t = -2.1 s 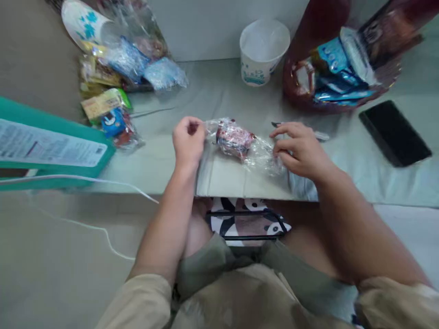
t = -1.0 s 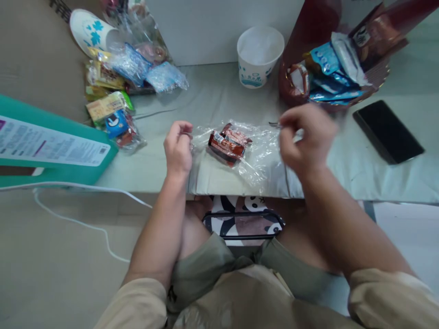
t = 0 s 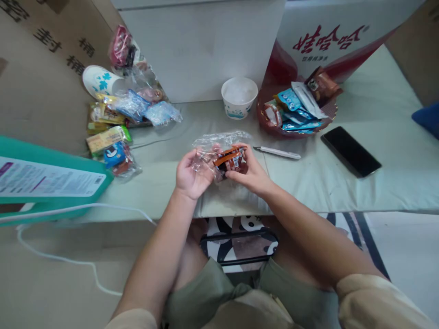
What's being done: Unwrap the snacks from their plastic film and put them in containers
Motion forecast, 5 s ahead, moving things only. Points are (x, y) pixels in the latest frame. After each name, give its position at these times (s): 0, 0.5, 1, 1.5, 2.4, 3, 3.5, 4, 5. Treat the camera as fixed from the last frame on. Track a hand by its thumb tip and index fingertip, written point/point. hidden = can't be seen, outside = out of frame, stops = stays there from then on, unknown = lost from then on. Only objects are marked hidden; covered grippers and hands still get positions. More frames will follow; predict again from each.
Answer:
brown snack packets: (231, 161) (245, 157) (275, 80) (287, 97) stops
clear plastic film: (215, 151) (208, 141) (210, 142) (218, 146) (246, 161) (232, 160) (239, 163) (243, 178) (246, 180)
left hand: (199, 149)/(197, 158) (184, 144)/(184, 152) (181, 143)/(180, 150) (188, 147)/(187, 153) (212, 172)/(217, 164) (177, 142)/(182, 149) (217, 163)/(218, 173) (210, 175)/(205, 189) (216, 169)/(220, 163)
right hand: (224, 175)/(228, 149) (233, 170)/(243, 150) (277, 90)/(280, 72) (241, 181)/(237, 159) (290, 162)/(289, 137) (269, 155)/(273, 158) (286, 151)/(279, 168) (275, 173)/(283, 192) (259, 184)/(266, 186)

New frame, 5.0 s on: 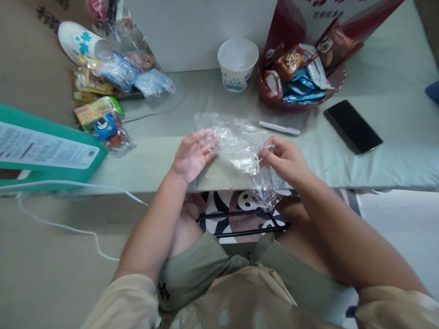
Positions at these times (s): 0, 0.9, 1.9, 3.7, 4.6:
clear plastic film: (240, 153) (242, 168) (244, 159) hidden hidden
light blue snack packets: (154, 83) (154, 83) (154, 83) (154, 83) (233, 141)
clear plastic film: (156, 83) (156, 83) (156, 83) (156, 83) (233, 141)
left hand: (208, 139)/(214, 136) (228, 148)/(229, 153) (224, 149)/(228, 149) (193, 119)/(196, 129) (220, 134)/(214, 128)
right hand: (253, 157)/(260, 160) (257, 156)/(250, 156) (263, 150)/(261, 147) unknown

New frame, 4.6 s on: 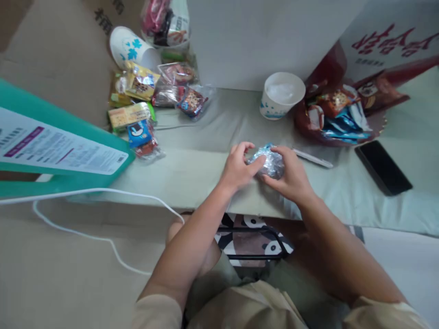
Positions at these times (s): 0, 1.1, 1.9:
light blue snack packets: (267, 162) (252, 150) (257, 146)
clear plastic film: (268, 162) (253, 152) (257, 148)
white utility knife: (311, 158) (311, 158) (278, 154)
right hand: (262, 177)/(267, 152) (285, 171)/(274, 162) (278, 159)/(275, 171)

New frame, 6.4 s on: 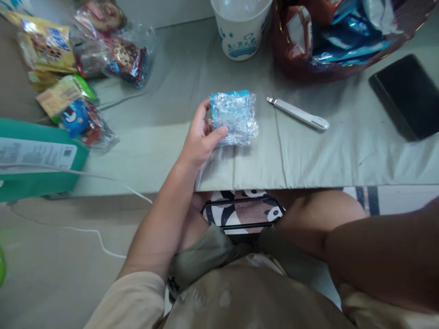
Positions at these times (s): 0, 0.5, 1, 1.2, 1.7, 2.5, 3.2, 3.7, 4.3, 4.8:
light blue snack packets: (233, 117) (238, 120) (230, 116) (230, 112) (229, 106) (229, 118) (231, 141) (244, 121) (244, 127) (243, 129)
clear plastic film: (235, 120) (240, 123) (233, 120) (235, 117) (232, 109) (233, 116) (229, 136) (231, 117) (237, 131) (229, 125)
white utility knife: (298, 113) (298, 113) (298, 113) (298, 113) (254, 113) (292, 110) (304, 114) stops
left hand: (233, 126)/(220, 100) (234, 126)/(220, 99) (231, 123)/(218, 101) (230, 125)/(218, 103) (236, 123)/(215, 95) (221, 115)/(209, 119) (204, 106)/(197, 112) (219, 119)/(201, 106) (212, 112)/(195, 99) (221, 135)/(200, 160)

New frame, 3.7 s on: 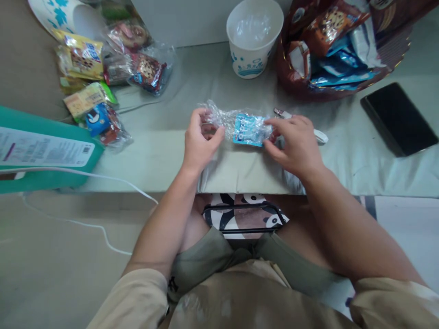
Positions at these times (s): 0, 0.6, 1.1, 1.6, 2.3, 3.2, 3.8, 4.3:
light blue snack packets: (249, 130) (248, 135) (248, 137) (251, 133) (263, 122) (335, 63) (335, 62) (340, 70)
clear plastic film: (237, 125) (242, 138) (234, 133) (212, 133) (205, 129) (221, 122) (225, 121) (228, 121)
left hand: (226, 127)/(210, 114) (221, 120)/(205, 108) (227, 141)/(206, 162) (204, 122)/(213, 149) (169, 110)/(175, 132) (186, 110)/(185, 122) (186, 109)/(192, 114) (211, 120)/(210, 128)
right hand: (266, 141)/(260, 130) (252, 176)/(244, 179) (234, 196)/(231, 198) (241, 153)/(247, 126) (277, 125)/(267, 104) (350, 54)/(331, 47) (316, 84)/(314, 61) (227, 246)/(228, 248)

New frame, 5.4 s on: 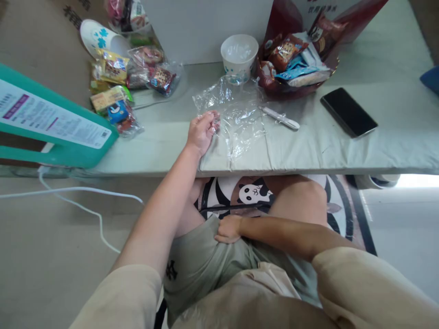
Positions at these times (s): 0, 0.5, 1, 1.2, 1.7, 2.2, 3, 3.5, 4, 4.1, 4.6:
clear plastic film: (232, 114) (226, 112) (215, 109) (219, 106) (234, 125) (239, 125) (219, 128) (222, 115) (223, 126) (226, 132) (226, 134)
left hand: (213, 113)/(211, 117) (210, 112)/(208, 117) (185, 103)/(188, 118) (196, 114)/(203, 126) (218, 139)/(214, 113) (209, 135)/(210, 140) (203, 130)/(197, 106) (200, 111)/(218, 122) (217, 119)/(220, 122) (220, 120)/(223, 123) (216, 125)/(214, 124)
right hand: (215, 242)/(226, 242) (235, 212)/(231, 208) (250, 119)/(245, 119) (228, 147)/(230, 127) (261, 132)/(265, 143) (268, 112)/(268, 119) (228, 127)/(220, 95) (223, 113)/(234, 121) (230, 128)/(228, 120) (232, 125)/(228, 125) (244, 119)/(243, 105)

